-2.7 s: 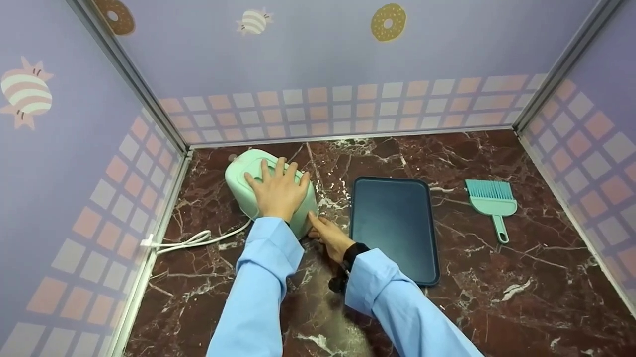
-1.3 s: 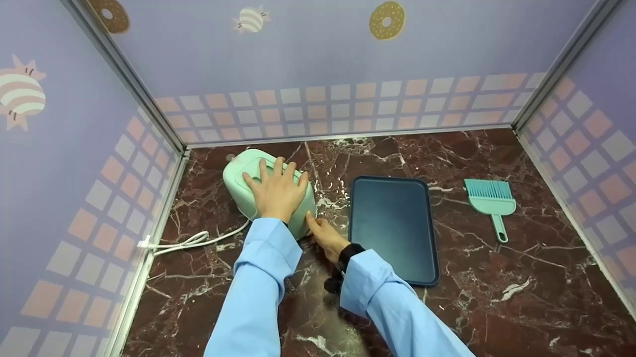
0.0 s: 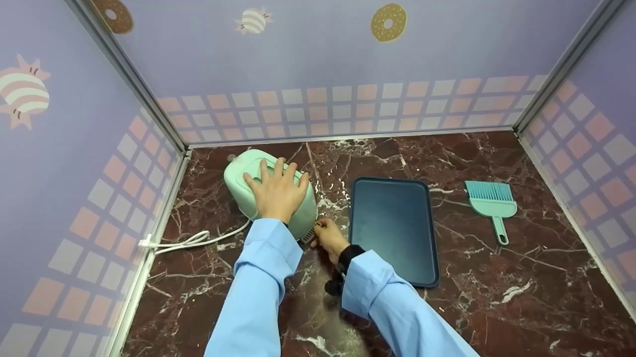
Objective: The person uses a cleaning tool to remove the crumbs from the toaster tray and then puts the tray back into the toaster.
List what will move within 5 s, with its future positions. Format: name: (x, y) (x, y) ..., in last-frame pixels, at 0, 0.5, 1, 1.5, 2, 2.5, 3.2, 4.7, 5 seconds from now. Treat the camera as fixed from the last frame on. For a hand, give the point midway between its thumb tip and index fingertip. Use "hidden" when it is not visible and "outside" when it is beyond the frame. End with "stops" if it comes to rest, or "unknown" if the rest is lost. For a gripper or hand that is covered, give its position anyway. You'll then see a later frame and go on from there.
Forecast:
silver metal crumb tray: (308, 236) (311, 235) (314, 234) (317, 235) (320, 238) (322, 239) (326, 241) (353, 232) (364, 224)
right hand: (310, 222) (316, 224) (321, 227) (329, 231) (335, 233) (339, 234) (343, 238) (379, 234) (389, 228)

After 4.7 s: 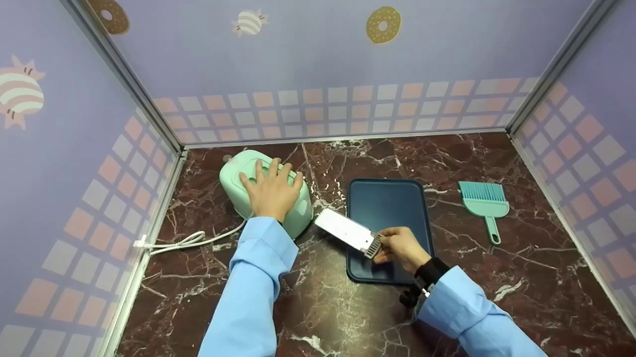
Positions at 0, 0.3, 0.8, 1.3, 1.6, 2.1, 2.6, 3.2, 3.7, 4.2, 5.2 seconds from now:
silver metal crumb tray: (348, 232) (359, 225) (374, 214) (378, 211) (377, 208) (373, 204) (374, 203) (376, 200) (379, 201) (380, 202) (386, 205)
left hand: (292, 165) (292, 165) (292, 165) (316, 175) (346, 200) (379, 225) (378, 225) (375, 221) (371, 220) (366, 216) (365, 213)
right hand: (374, 234) (384, 228) (397, 220) (401, 218) (399, 216) (393, 216) (391, 216) (391, 217) (391, 218) (386, 223) (373, 227)

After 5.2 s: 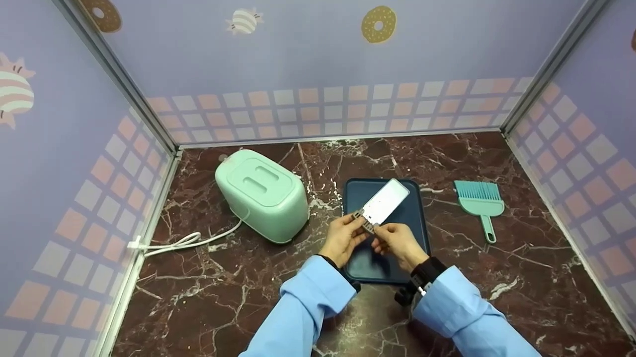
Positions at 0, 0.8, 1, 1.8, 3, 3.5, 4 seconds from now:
silver metal crumb tray: (383, 204) (378, 209) (374, 209) (367, 212) (364, 216) stops
left hand: (361, 213) (351, 210) (347, 210) (338, 211) (333, 214) stops
right hand: (369, 227) (364, 229) (376, 222) (465, 198) (490, 230) (494, 224) (510, 203)

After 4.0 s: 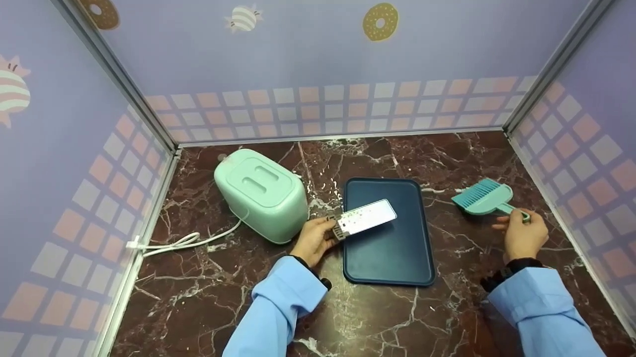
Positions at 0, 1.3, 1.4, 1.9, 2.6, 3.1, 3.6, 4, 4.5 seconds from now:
teal hand brush: (491, 200) (474, 218) (474, 218) (473, 212) (438, 185) (389, 189) (368, 195) (367, 198) (380, 196)
right hand: (512, 204) (481, 196) (480, 196) (480, 189) (450, 169) (400, 170) (377, 176) (375, 179) (386, 179)

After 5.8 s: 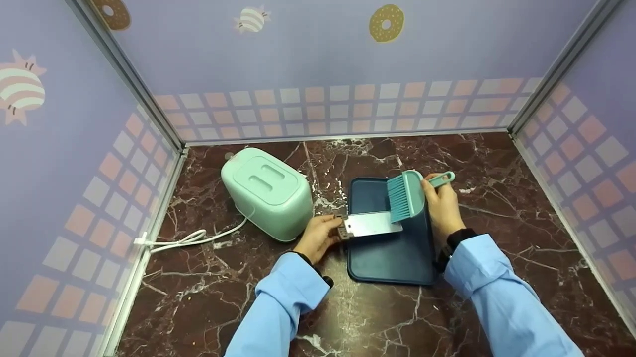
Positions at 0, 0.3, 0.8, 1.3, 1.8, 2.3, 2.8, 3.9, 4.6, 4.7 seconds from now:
silver metal crumb tray: (371, 224) (371, 224) (372, 224) (374, 227) (385, 227) (372, 224) (362, 223) (371, 223) stops
teal hand brush: (412, 192) (415, 192) (406, 183) (380, 193) (374, 203) (383, 205) (393, 204) (416, 203) stops
right hand: (420, 175) (423, 174) (418, 167) (390, 175) (382, 183) (391, 185) (401, 186) (424, 184) stops

